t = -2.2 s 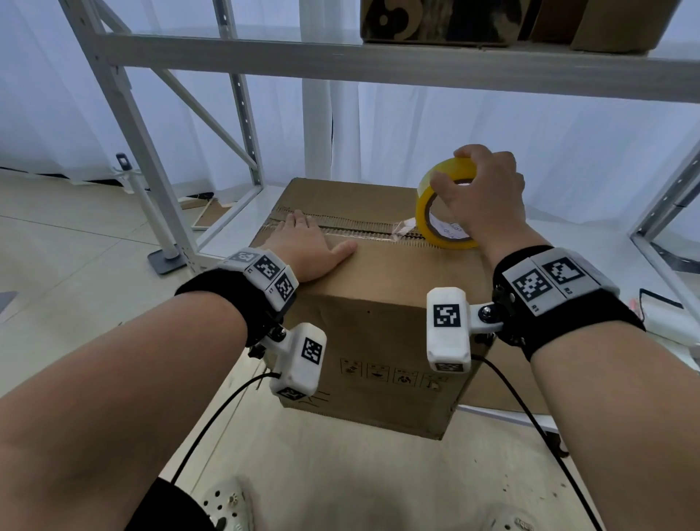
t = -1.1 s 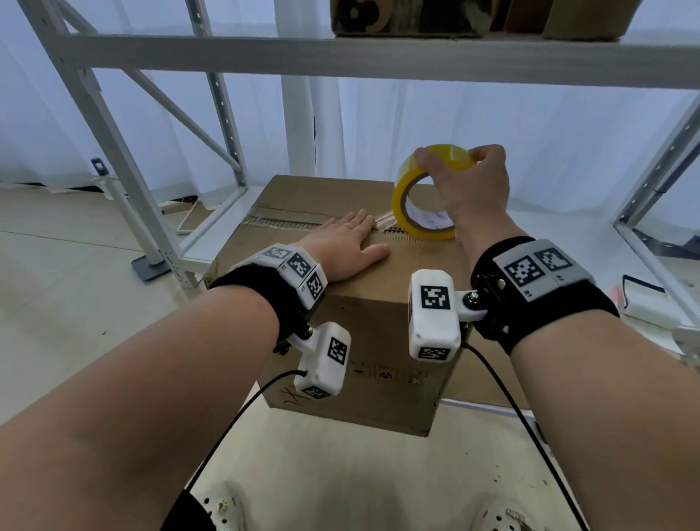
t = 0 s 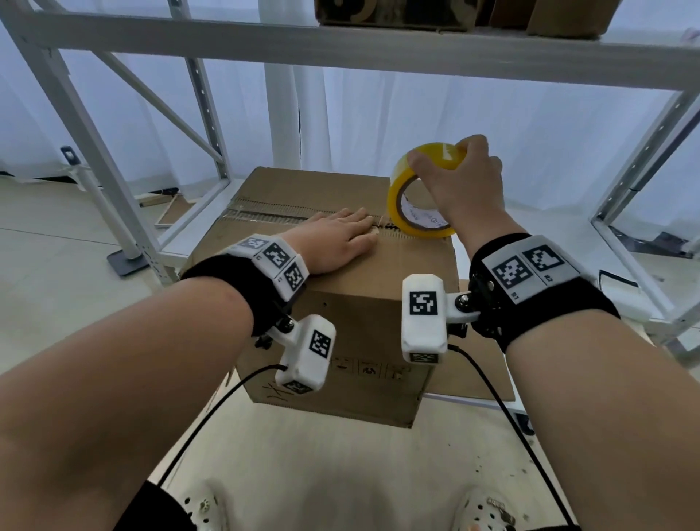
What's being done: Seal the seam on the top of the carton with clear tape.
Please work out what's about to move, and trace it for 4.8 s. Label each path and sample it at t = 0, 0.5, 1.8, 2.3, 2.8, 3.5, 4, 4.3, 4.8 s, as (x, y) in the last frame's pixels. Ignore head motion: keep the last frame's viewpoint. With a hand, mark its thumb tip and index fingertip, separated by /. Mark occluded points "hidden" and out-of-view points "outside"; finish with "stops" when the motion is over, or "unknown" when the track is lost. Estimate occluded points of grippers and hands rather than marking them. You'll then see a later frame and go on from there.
yellowish roll of clear tape: (428, 191) (434, 188) (464, 191) (436, 190) (437, 190) (442, 190) (449, 191) (454, 188) (465, 176)
left hand: (374, 236)/(371, 216) (392, 242)/(366, 209) (377, 235)/(363, 206) (410, 240)/(400, 214) (313, 223)/(311, 208) (354, 226)/(356, 223) (380, 230)/(368, 219) (402, 234)/(384, 203) (398, 237)/(381, 206)
right hand: (414, 151)/(453, 144) (437, 141)/(470, 154) (450, 147)/(495, 154) (409, 165)/(444, 139) (412, 160)/(446, 139) (425, 158)/(456, 138) (434, 155)/(466, 141) (437, 152)/(474, 137) (435, 149)/(494, 128)

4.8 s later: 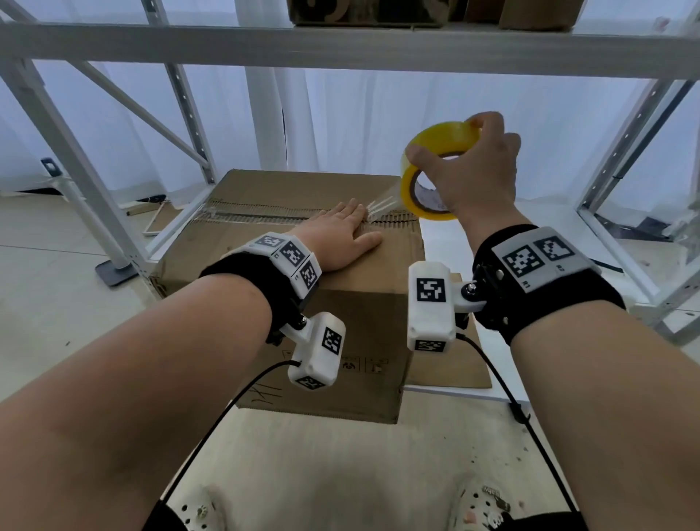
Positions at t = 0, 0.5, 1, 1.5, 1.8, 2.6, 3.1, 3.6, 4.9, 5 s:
yellowish roll of clear tape: (442, 171) (448, 194) (438, 193) (438, 194) (440, 195) (448, 184) (467, 225) (459, 233) (448, 247) (448, 247)
left hand: (380, 234)/(362, 205) (410, 239)/(387, 206) (343, 226)/(347, 211) (381, 234)/(368, 208) (398, 232)/(385, 207) (392, 238)/(373, 206) (396, 237)/(380, 209) (419, 235)/(405, 213) (223, 223)/(218, 217) (271, 230)/(262, 222)
right hand: (410, 145)/(467, 122) (423, 164)/(472, 150) (409, 167)/(459, 144) (410, 167)/(460, 150) (427, 155)/(463, 148) (429, 151)/(477, 134) (466, 188)/(495, 194) (465, 194)/(484, 217) (367, 225)/(370, 235) (359, 231)/(359, 236)

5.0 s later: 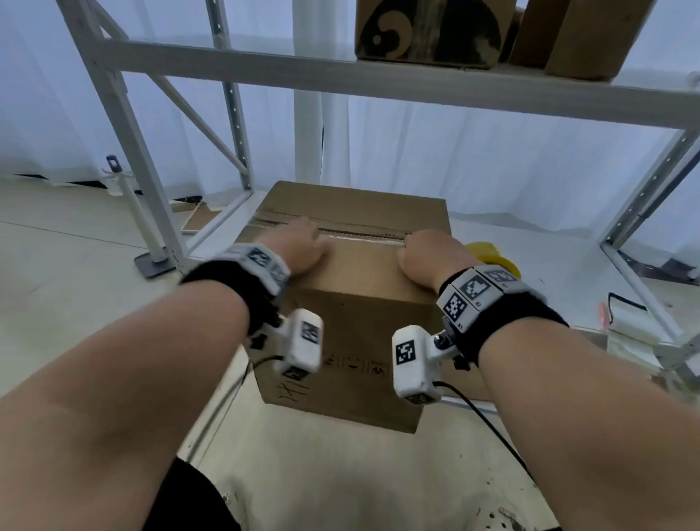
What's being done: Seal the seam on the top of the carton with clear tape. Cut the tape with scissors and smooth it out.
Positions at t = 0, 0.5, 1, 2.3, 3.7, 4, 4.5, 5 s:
large brown cardboard carton: (348, 291) (348, 291) (348, 291) (357, 282) (397, 253) stops
yellowish roll of clear tape: (491, 268) (491, 268) (491, 268) (438, 295) (392, 305) stops
black-handled scissors: hidden hidden hidden hidden (598, 409) (598, 409) (570, 399) (503, 273)
left hand: (328, 238)/(316, 231) (288, 229)/(284, 214) (277, 223)/(245, 233) (344, 233)/(316, 226) (472, 255)/(460, 243) (522, 326)/(513, 314) (484, 351)/(477, 348) (459, 263)/(468, 260)
right hand: (408, 246)/(404, 251) (390, 241)/(395, 258) (390, 242)/(395, 230) (428, 222)/(428, 233) (565, 313)/(555, 303) (590, 379)/(582, 381) (554, 401)/(576, 386) (485, 292)/(494, 276)

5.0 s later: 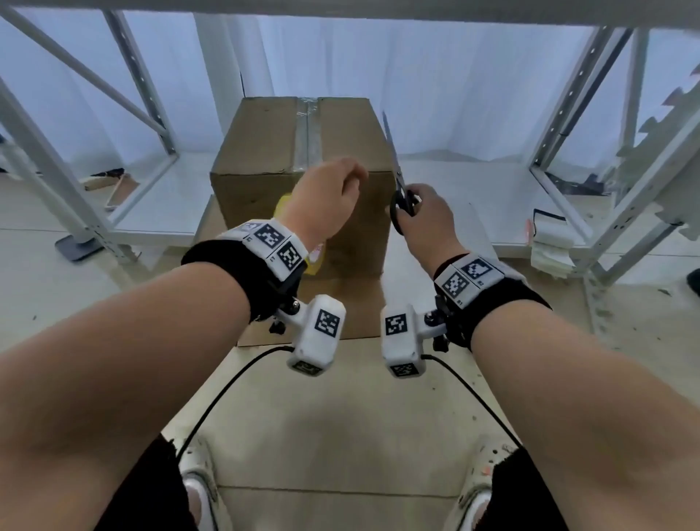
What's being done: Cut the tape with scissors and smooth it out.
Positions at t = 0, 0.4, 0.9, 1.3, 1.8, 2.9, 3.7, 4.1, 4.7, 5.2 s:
black-handled scissors: (399, 181) (385, 131) (364, 134) (335, 143) (316, 141) (335, 146) (335, 146) (335, 146) (331, 143) (342, 154)
left hand: (354, 176)/(365, 173) (286, 178)/(258, 140) (301, 163)/(294, 146) (310, 168)/(312, 152) (299, 177)/(286, 178) (297, 193)/(286, 204) (301, 188)/(295, 163) (300, 181)/(293, 162) (303, 164)/(292, 163) (291, 178)/(276, 165)
right hand: (391, 207)/(401, 191) (379, 162)/(401, 148) (362, 163)/(381, 138) (347, 160)/(362, 135) (321, 146)/(319, 149) (301, 169)/(310, 165) (309, 195)/(311, 168) (307, 190)/(310, 166) (335, 134)/(332, 137) (359, 169)/(360, 138)

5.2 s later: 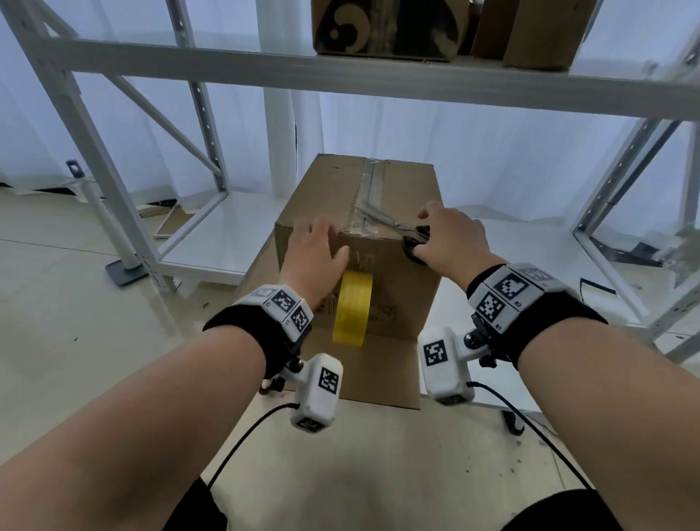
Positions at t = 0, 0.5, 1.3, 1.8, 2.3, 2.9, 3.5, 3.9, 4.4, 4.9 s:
yellowish roll of clear tape: (352, 309) (351, 311) (357, 320) (354, 318) (355, 314) (352, 315) (345, 328) (340, 363) (445, 366) (496, 305)
black-handled scissors: (401, 228) (394, 251) (434, 286) (415, 289) (416, 280) (396, 281) (395, 283) (432, 332) (524, 375) (507, 384)
left hand: (348, 248)/(335, 232) (363, 266)/(350, 267) (353, 276)/(350, 274) (349, 274)/(346, 273) (345, 269)/(347, 270) (347, 269)/(348, 275) (343, 283)/(344, 287) (357, 314)/(354, 315) (472, 332)/(469, 324) (517, 320)/(536, 298)
right hand: (416, 243)/(419, 213) (394, 274)/(400, 246) (432, 314)/(445, 297) (408, 306)/(428, 306) (415, 294)/(425, 293) (393, 295)/(402, 289) (391, 307)/(400, 296) (431, 363)/(445, 349) (522, 375)/(543, 371) (548, 345)/(546, 352)

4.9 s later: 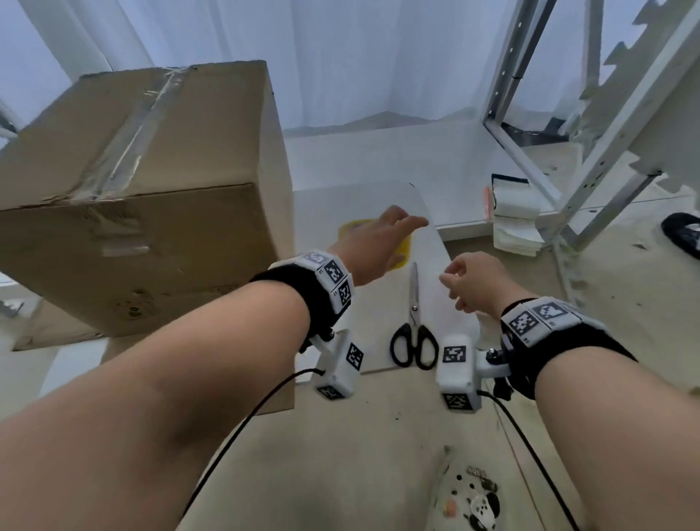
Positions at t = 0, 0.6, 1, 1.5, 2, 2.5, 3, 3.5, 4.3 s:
yellowish roll of clear tape: (374, 243) (391, 232) (369, 229) stops
left hand: (402, 255)/(420, 220) (403, 254)/(405, 209) (370, 215)/(389, 178) (54, 187)/(22, 150) (15, 188)/(14, 200) (53, 200)/(70, 187) (53, 205)/(66, 185) (120, 245)/(126, 192) (130, 217)/(152, 188)
right hand: (445, 274)/(445, 282) (414, 261)/(417, 243) (426, 239)/(423, 231) (174, 169)/(208, 151) (191, 162)/(222, 162) (62, 193)/(102, 165) (110, 241)/(103, 179) (129, 203)/(131, 183) (180, 171)/(188, 157)

